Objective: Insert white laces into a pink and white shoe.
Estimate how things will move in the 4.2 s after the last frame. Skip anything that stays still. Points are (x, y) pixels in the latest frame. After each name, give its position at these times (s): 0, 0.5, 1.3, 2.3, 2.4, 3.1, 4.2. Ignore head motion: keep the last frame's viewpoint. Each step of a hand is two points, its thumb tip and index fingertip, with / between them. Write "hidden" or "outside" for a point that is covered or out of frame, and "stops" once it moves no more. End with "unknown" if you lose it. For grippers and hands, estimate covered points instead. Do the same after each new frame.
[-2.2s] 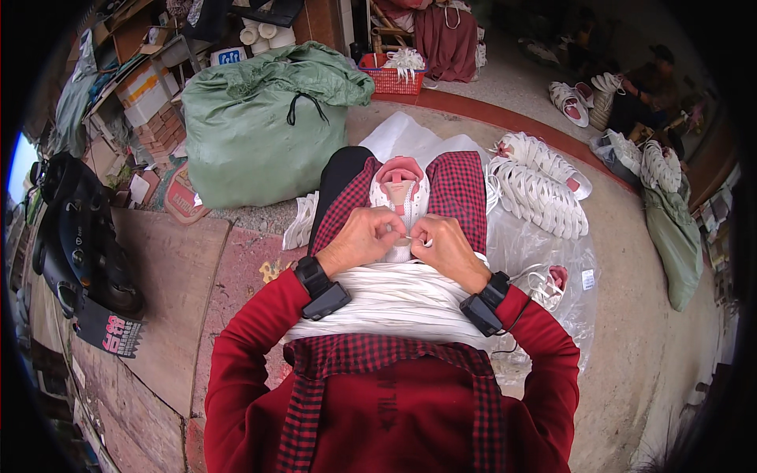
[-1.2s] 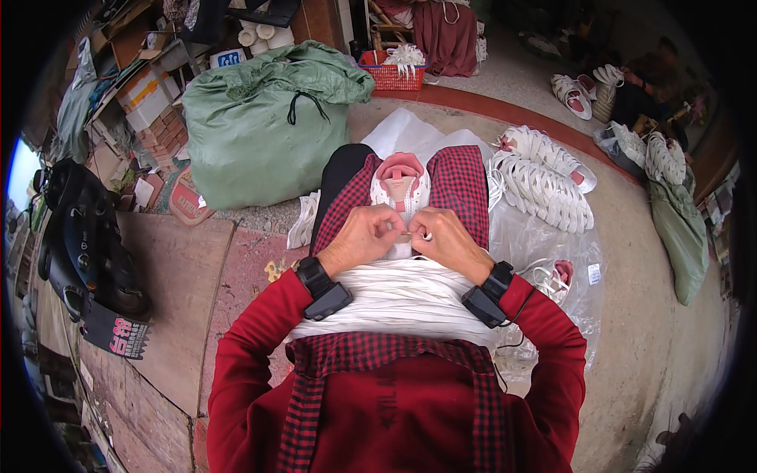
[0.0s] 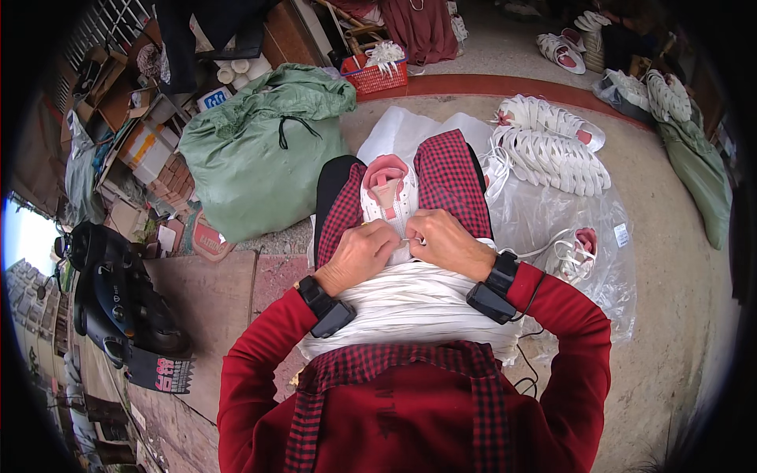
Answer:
white shoelace: (405, 240) (403, 238) (409, 239) (405, 235) (406, 235) (406, 235) (357, 249)
left hand: (390, 243)/(392, 240) (392, 243)/(392, 240) (399, 240)/(395, 233) (398, 245)/(397, 234) (397, 245)/(397, 234) (397, 244)/(398, 234) (140, 301)/(140, 304)
right hand: (417, 242)/(417, 237) (414, 237)/(414, 233) (419, 237)/(417, 232) (420, 231)/(417, 228) (419, 231)/(415, 228) (418, 233)/(418, 227) (496, 202)/(498, 201)

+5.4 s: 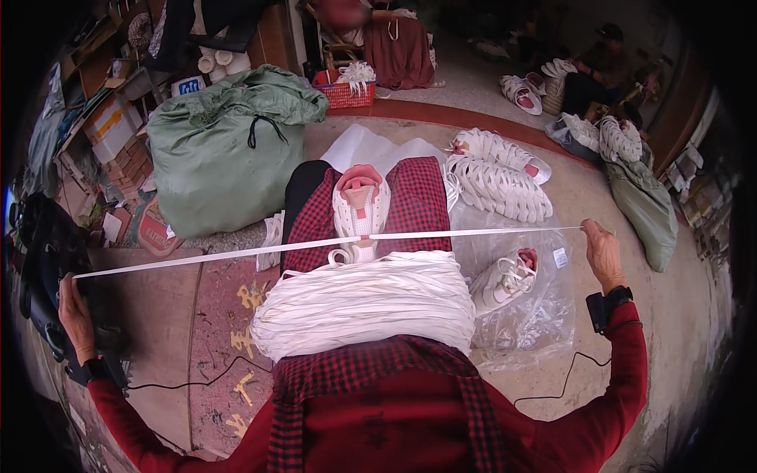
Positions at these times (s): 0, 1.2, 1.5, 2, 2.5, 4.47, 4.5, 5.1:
white shoelace: (358, 239) (361, 244) (355, 245) (359, 244) (371, 239) (379, 224) (380, 226) (371, 228)
left hand: (72, 283)/(67, 273) (343, 244)/(344, 239) (336, 244)/(336, 241) (346, 248)/(343, 245) (342, 241)/(358, 218) (362, 235)/(356, 218) (362, 235)/(356, 216) (355, 186)/(366, 189)
right hand: (589, 234)/(585, 227) (385, 238)/(387, 237) (379, 237)/(379, 234) (380, 239)/(375, 227) (392, 228)/(373, 223) (371, 174)/(371, 185) (369, 179)/(370, 190) (370, 177)/(363, 184)

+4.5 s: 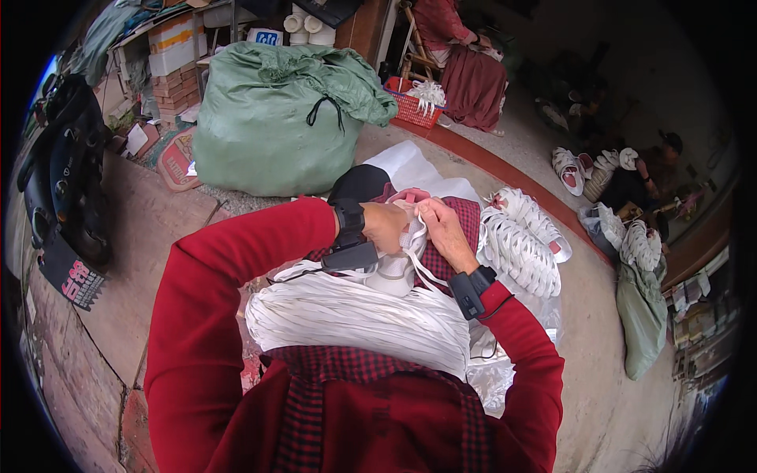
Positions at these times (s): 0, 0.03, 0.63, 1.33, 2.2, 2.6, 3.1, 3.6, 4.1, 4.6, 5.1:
white shoelace: (413, 251) (413, 253) (406, 253) (413, 257) (408, 213) (412, 216) (422, 220) (419, 177) (411, 244) (406, 243) (409, 224)
left hand: (393, 255)/(392, 236) (393, 255)/(393, 234) (407, 207)/(415, 213) (417, 214)/(424, 228) outside outside outside outside (396, 254)/(389, 244) (388, 286)/(396, 265) (389, 269)/(393, 262)
right hand: (424, 201)/(418, 210) (421, 205)/(416, 215) (426, 205)/(415, 209) (435, 211)/(438, 210) (393, 283)/(389, 270) (411, 256)/(411, 250) (431, 270)/(435, 263) (410, 180)/(406, 198) (404, 187)/(407, 199) (401, 183)/(402, 199) (408, 144)/(405, 163)

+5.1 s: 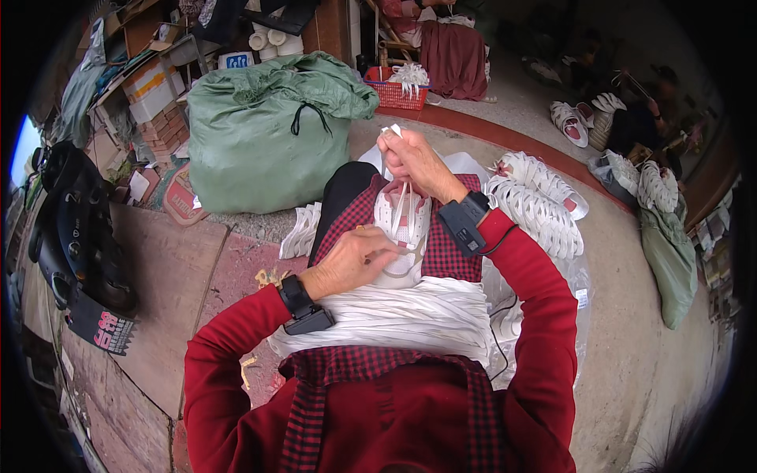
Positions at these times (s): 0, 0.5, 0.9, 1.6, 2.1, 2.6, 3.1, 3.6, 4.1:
white shoelace: (403, 213) (409, 213) (409, 210) (410, 195) (414, 194) (441, 193) (410, 228) (410, 235) (398, 240)
left hand: (393, 261)/(396, 254) (391, 245)/(388, 245) (394, 251)/(384, 244) (386, 230)/(385, 228) (405, 215)/(409, 213) (423, 245)/(428, 225) (240, 192)/(245, 192) (381, 237)/(387, 228) (122, 201)/(122, 190)
right hand: (385, 133)/(387, 152) (391, 147)/(391, 170) (396, 141)/(397, 163) (418, 120)/(405, 136) (514, 113)/(488, 146) unknown

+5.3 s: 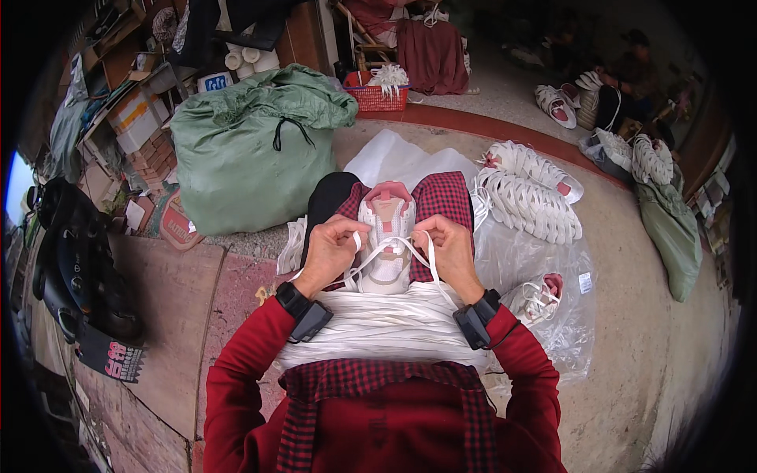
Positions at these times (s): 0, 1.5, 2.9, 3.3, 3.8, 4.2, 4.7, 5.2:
white shoelace: (390, 242) (395, 241) (411, 247) (389, 238) (391, 238) (392, 240) (387, 240) (384, 241)
left hand: (355, 236)/(367, 229) (368, 242)/(373, 230) (401, 239)/(396, 240) (181, 189)/(183, 188) (341, 213)/(341, 200) (371, 238)/(363, 234) (358, 238)/(340, 226) (372, 240)/(363, 232)
right hand: (413, 237)/(414, 234) (402, 220)/(397, 222) (412, 245)/(415, 230) (414, 237)/(412, 226) (422, 236)/(414, 226) (420, 236)/(410, 227) (406, 214)/(401, 198) (393, 211)/(396, 201)

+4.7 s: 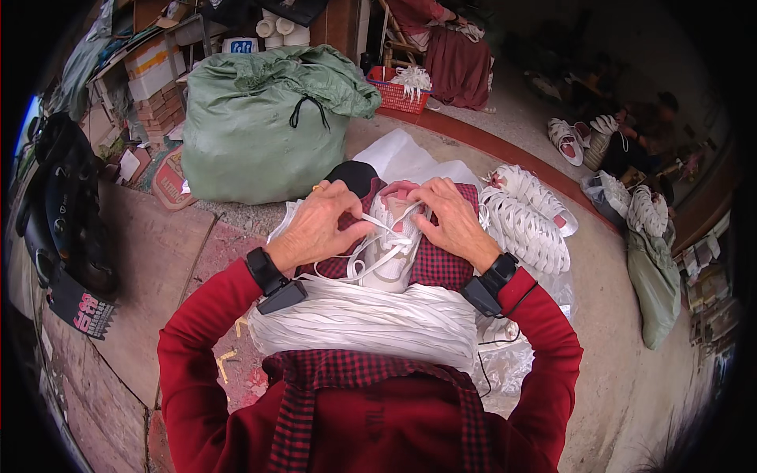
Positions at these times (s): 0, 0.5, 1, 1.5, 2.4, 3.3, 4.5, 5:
white shoelace: (395, 238) (392, 238) (414, 230) (409, 231) (396, 234) (396, 232) (394, 236) (391, 238)
left hand: (367, 230)/(351, 215) (381, 235)/(374, 225) (383, 235)/(389, 224) (389, 243)/(390, 234) (327, 212)/(327, 205) (306, 190)/(305, 186) (366, 213)/(368, 213) (370, 224)/(368, 222)
right hand: (418, 216)/(416, 199) (406, 210)/(410, 202) (592, 199)/(596, 192) (425, 233)/(415, 217) (442, 232)/(440, 227) (467, 216)/(464, 213) (424, 230)/(425, 229) (413, 237)/(417, 233)

